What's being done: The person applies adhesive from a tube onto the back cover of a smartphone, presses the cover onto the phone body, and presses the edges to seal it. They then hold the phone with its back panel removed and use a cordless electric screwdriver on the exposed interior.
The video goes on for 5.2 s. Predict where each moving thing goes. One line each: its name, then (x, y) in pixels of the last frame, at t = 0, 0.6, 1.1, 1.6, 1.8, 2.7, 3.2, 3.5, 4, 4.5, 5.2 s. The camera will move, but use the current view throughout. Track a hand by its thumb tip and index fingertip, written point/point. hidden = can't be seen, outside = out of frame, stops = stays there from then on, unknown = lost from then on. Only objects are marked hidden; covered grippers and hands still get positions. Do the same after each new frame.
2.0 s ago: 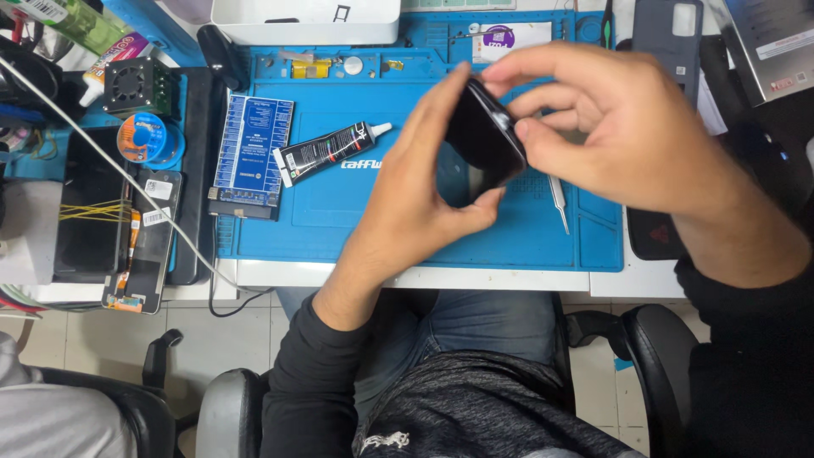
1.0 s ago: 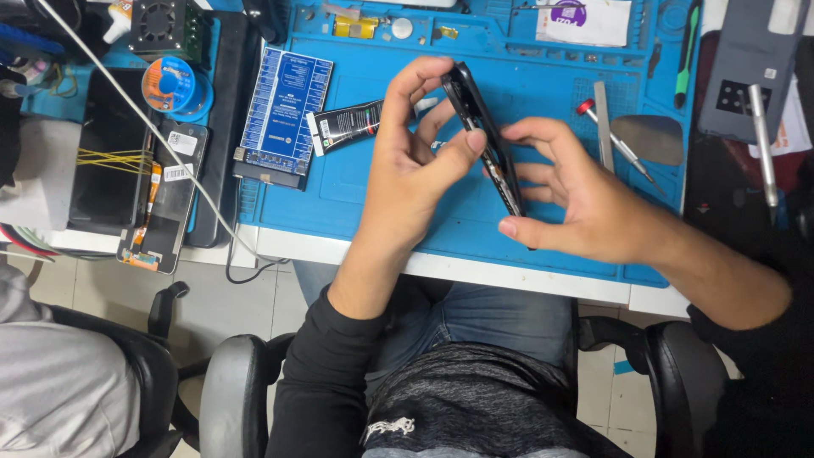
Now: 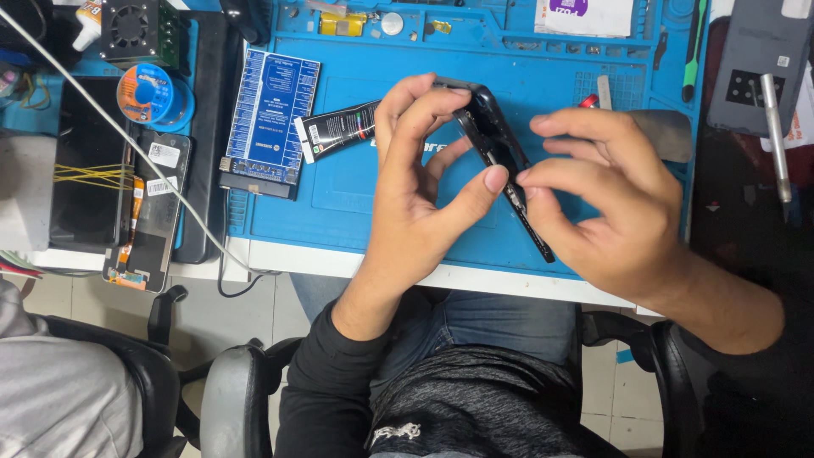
left hand: (500, 178)/(459, 110) (503, 193)/(477, 121) (505, 194)/(479, 119) (503, 206)/(486, 116) (504, 206)/(488, 112) (496, 203)/(514, 47) (501, 197)/(522, 60) (502, 189)/(527, 54) (499, 189)/(525, 55) (497, 191)/(523, 51) (491, 189)/(527, 49)
right hand: (525, 182)/(530, 166) (532, 199)/(550, 127) (527, 201)/(534, 103) (524, 203)/(541, 106) (524, 202)/(544, 107) (513, 200)/(538, 108) (516, 195)/(534, 105) (522, 187)/(534, 96) stops

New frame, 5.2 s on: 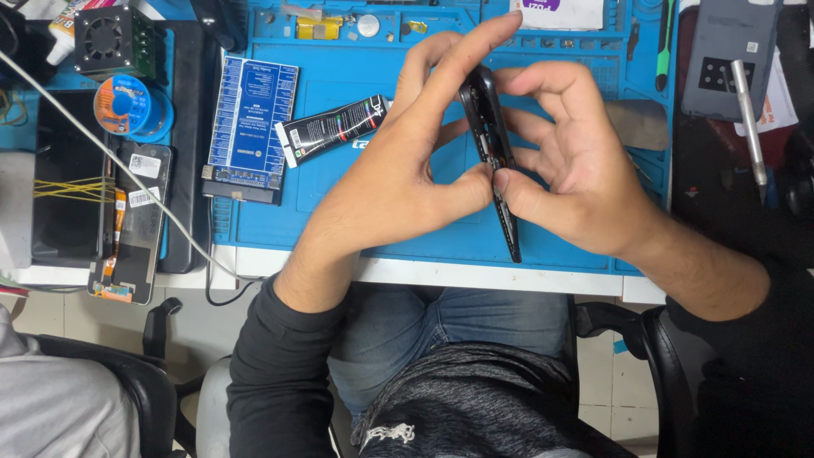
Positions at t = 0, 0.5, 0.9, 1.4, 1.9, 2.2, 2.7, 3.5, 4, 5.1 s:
black smartphone without back cover: (493, 156) (500, 154) (511, 148) (510, 144) (508, 146) (509, 146) (508, 146) (492, 153) (492, 154) (491, 164)
left hand: (474, 185)/(499, 45) (479, 182)/(495, 37) (493, 153)/(497, 22) (494, 149)/(499, 21) (490, 150)/(501, 19) (494, 146)/(501, 18) (493, 150)/(502, 19) (482, 153)/(473, 82) (482, 157)/(474, 72) (482, 163)/(462, 102)
right hand: (501, 181)/(514, 89) (508, 179)/(522, 91) (520, 164)/(530, 78) (521, 161)/(526, 75) (517, 161)/(524, 76) (518, 160)/(525, 75) (518, 159)/(524, 76) (497, 201)/(503, 148) (499, 183)/(496, 151) (509, 183)/(504, 176)

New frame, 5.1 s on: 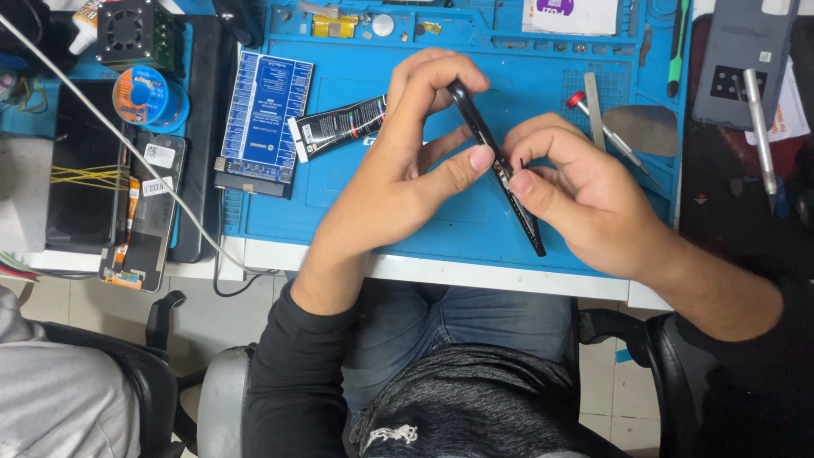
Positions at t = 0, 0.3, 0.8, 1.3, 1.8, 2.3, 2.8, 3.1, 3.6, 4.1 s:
black smartphone without back cover: (500, 165) (496, 172) (480, 209) (466, 212) (465, 221) (462, 221) (458, 219) (454, 217) (456, 217) (461, 211)
left hand: (491, 163)/(474, 103) (490, 174)/(466, 123) (463, 221)/(443, 182) (429, 223)/(430, 179) (415, 224)/(417, 208) (424, 220)/(415, 207) (431, 221)/(420, 196) (408, 221)/(416, 208) (426, 225)/(422, 210) (424, 215)/(417, 208)
right hand: (517, 185)/(512, 178) (504, 203)/(509, 171) (489, 225)/(493, 195) (487, 228)/(489, 203) (481, 239)/(488, 213) (481, 242)/(489, 222) (480, 238)/(494, 220) (476, 236)/(491, 216) (473, 236)/(487, 217) (487, 243)/(490, 222)

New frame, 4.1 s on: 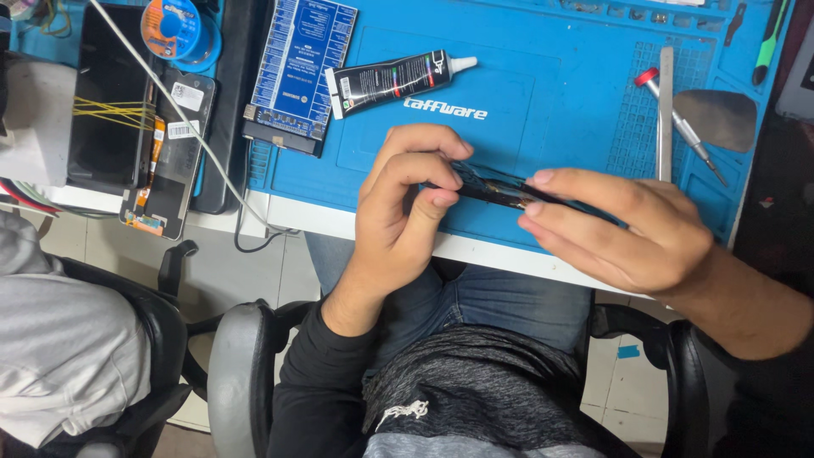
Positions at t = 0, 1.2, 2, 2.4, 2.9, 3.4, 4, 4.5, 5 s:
black smartphone without back cover: (499, 190) (496, 192) (496, 182) (490, 179) (511, 180) (503, 187) (498, 200) (565, 172) (599, 138)
left hand: (459, 189)/(452, 182) (474, 200)/(460, 190) (484, 189)/(489, 181) (482, 192)/(480, 188) (493, 188)/(497, 182) (490, 197)/(459, 151) (476, 207)/(461, 188) (442, 177)/(478, 144) (446, 190)/(471, 147)
right hand: (520, 227)/(529, 205) (524, 224)/(520, 199) (536, 209)/(513, 184) (582, 209)/(582, 194) (597, 216)/(538, 181) (555, 206)/(519, 181) (534, 212)/(522, 200) (574, 205)/(557, 214) (634, 183)/(776, 42)

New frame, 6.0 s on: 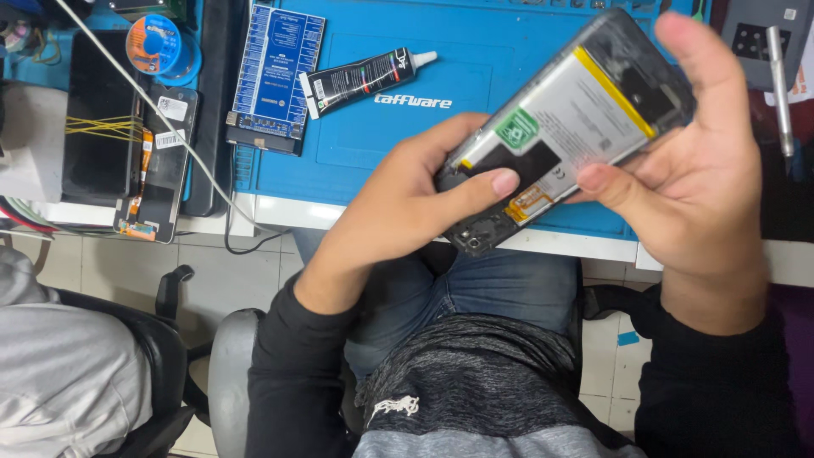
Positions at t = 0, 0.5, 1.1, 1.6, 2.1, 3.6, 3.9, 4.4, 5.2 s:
black smartphone without back cover: (560, 134) (549, 128) (531, 129) (506, 123) (527, 174) (490, 179) (471, 196) (480, 199) (483, 182)
left hand: (492, 178)/(504, 133) (499, 181)/(505, 144) (491, 175)/(500, 133) (488, 141)/(469, 76) (504, 175)/(495, 156) (426, 183)/(413, 165) (435, 209)/(409, 189) (458, 213)/(428, 197) (451, 180)/(443, 170)
right hand: (592, 163)/(668, 23) (563, 212)/(585, 90) (570, 209)/(584, 102) (543, 175)/(555, 126) (572, 186)/(570, 149) (589, 189)/(590, 152) (548, 220)/(542, 201) (505, 226)/(529, 202) (510, 187)/(505, 182)

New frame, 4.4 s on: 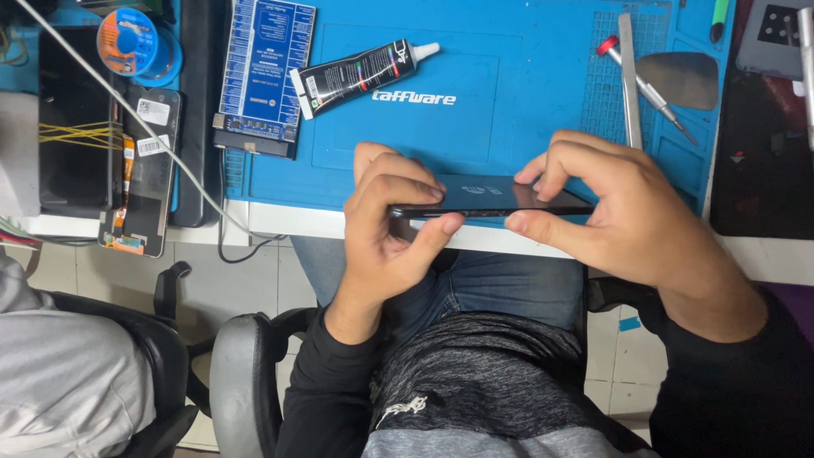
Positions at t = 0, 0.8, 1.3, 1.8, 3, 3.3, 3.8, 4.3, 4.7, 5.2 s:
black smartphone without back cover: (486, 198) (490, 182) (491, 175) (517, 145) (606, 148) (606, 154) (620, 148) (611, 188) (512, 177) (497, 199)
left hand: (463, 214)/(431, 199) (456, 180)/(448, 171) (466, 174)/(458, 166) (485, 152)/(466, 105) (548, 253)/(580, 196) (559, 260)/(587, 201) (535, 190)/(550, 135) (516, 201)/(538, 162) (481, 217)/(449, 191) (478, 234)/(449, 222)
right hand: (513, 226)/(537, 200) (518, 185)/(514, 181) (532, 179)/(507, 176) (555, 151)/(555, 116) (613, 192)/(715, 6) (614, 200)/(707, 2) (655, 186)/outside (581, 245)/(624, 205) (521, 198)/(537, 183) (510, 223)/(510, 209)

